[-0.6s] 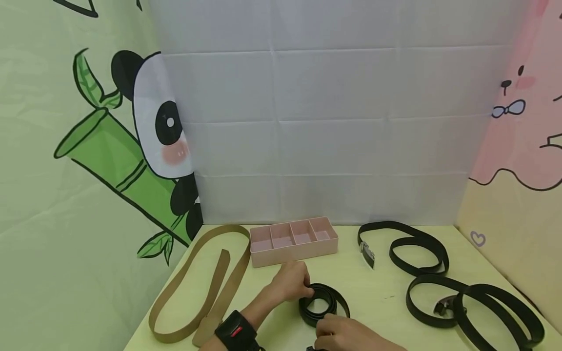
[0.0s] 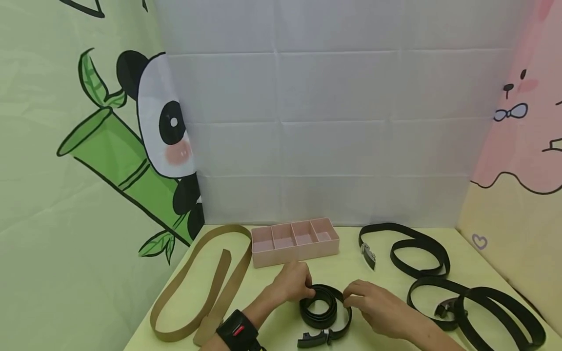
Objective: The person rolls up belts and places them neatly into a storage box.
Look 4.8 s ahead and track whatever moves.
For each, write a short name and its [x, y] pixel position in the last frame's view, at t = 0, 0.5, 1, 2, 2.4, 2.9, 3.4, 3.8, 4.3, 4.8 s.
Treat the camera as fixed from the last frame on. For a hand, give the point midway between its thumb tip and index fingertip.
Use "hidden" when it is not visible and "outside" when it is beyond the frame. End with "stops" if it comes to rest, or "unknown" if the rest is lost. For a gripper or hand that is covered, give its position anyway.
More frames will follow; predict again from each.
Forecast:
black belt with metal buckle: [321, 311] [319, 313] [317, 313] [323, 312] [323, 312] [317, 285] [317, 270] [308, 266] [284, 243] [263, 226]
left hand: [302, 293] [305, 294] [308, 296] [313, 328] [311, 328] [310, 287] [310, 266] [300, 259] [273, 246] [253, 231]
right hand: [340, 310] [327, 328] [321, 320] [321, 324] [323, 324] [333, 273] [308, 281] [300, 274] [278, 244] [256, 228]

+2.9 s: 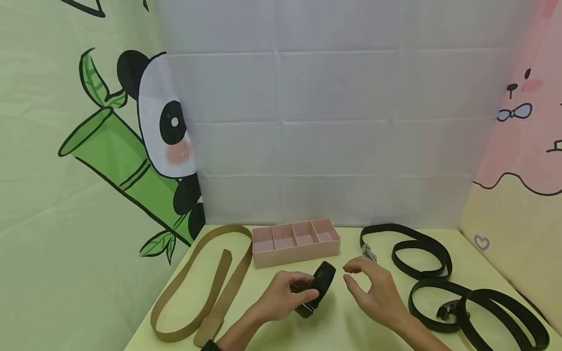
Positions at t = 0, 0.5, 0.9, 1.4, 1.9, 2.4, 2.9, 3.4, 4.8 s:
black belt with metal buckle: [318, 287] [317, 272] [309, 267] [284, 244] [264, 226] [263, 235] [264, 239] stops
black belt with metal buckle: [478, 314] [478, 314] [478, 314] [478, 314] [478, 314] [478, 314] [478, 314] [478, 314] [452, 323]
left hand: [310, 289] [310, 267] [300, 260] [273, 246] [254, 231] [251, 234] [253, 239] [253, 237] [379, 334]
right hand: [333, 274] [309, 282] [301, 274] [278, 245] [257, 228] [256, 232] [258, 236] [293, 252] unknown

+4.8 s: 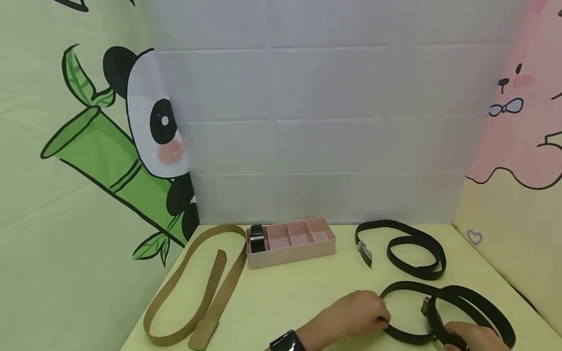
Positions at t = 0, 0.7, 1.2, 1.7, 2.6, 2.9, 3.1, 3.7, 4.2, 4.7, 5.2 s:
black belt with metal buckle: [446, 312] [358, 306] [342, 301] [341, 301] [338, 302] [336, 300] [335, 300] [331, 307] [338, 303] [330, 305] [316, 310]
left hand: [376, 326] [269, 315] [250, 288] [268, 301] [290, 300] [319, 278] [332, 282] [299, 287] [275, 310] [280, 306] [301, 284]

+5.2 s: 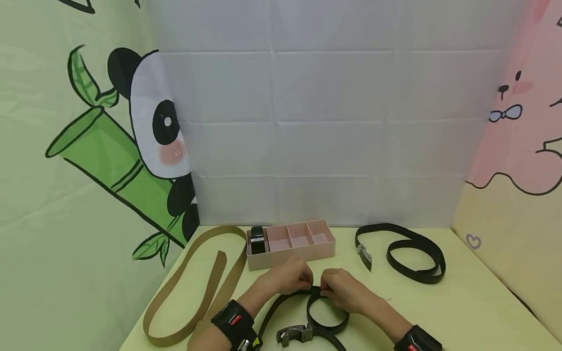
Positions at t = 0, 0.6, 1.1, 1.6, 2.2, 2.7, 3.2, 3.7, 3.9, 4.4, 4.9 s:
left hand: [302, 286] [291, 292] [291, 301] [294, 294] [309, 288] [303, 289] [297, 293] [297, 299] stops
right hand: [313, 292] [326, 286] [318, 288] [317, 288] [315, 287] [321, 303] [352, 321] [351, 282] [331, 279] [344, 304] [337, 291]

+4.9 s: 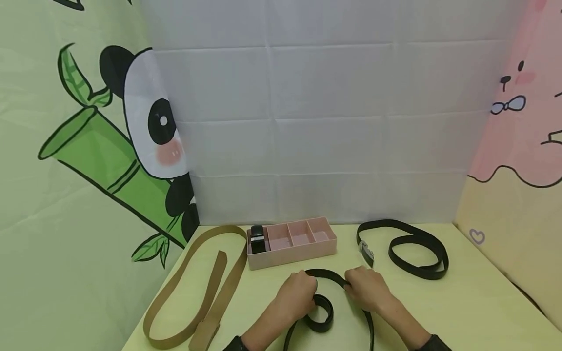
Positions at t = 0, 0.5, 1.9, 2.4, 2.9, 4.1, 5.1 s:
black belt with metal buckle: [322, 309] [325, 312] [328, 312] [329, 311] [342, 310] [342, 305] [346, 301]
left hand: [299, 298] [301, 299] [314, 285] [303, 281] [274, 310] [307, 282] [287, 306]
right hand: [339, 290] [350, 314] [323, 300] [326, 299] [341, 290] stops

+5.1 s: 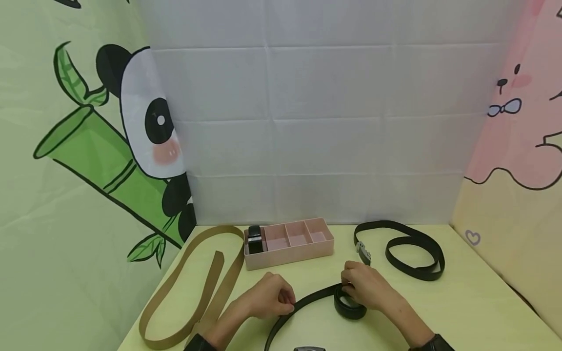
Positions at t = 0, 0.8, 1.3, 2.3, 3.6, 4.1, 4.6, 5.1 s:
black belt with metal buckle: [342, 302] [341, 303] [336, 303] [308, 301] [311, 309] [314, 311] stops
left hand: [284, 307] [316, 288] [320, 289] [291, 286] [291, 293] [293, 295] stops
right hand: [334, 289] [331, 288] [328, 287] [332, 330] outside [334, 318] [345, 273] [339, 275]

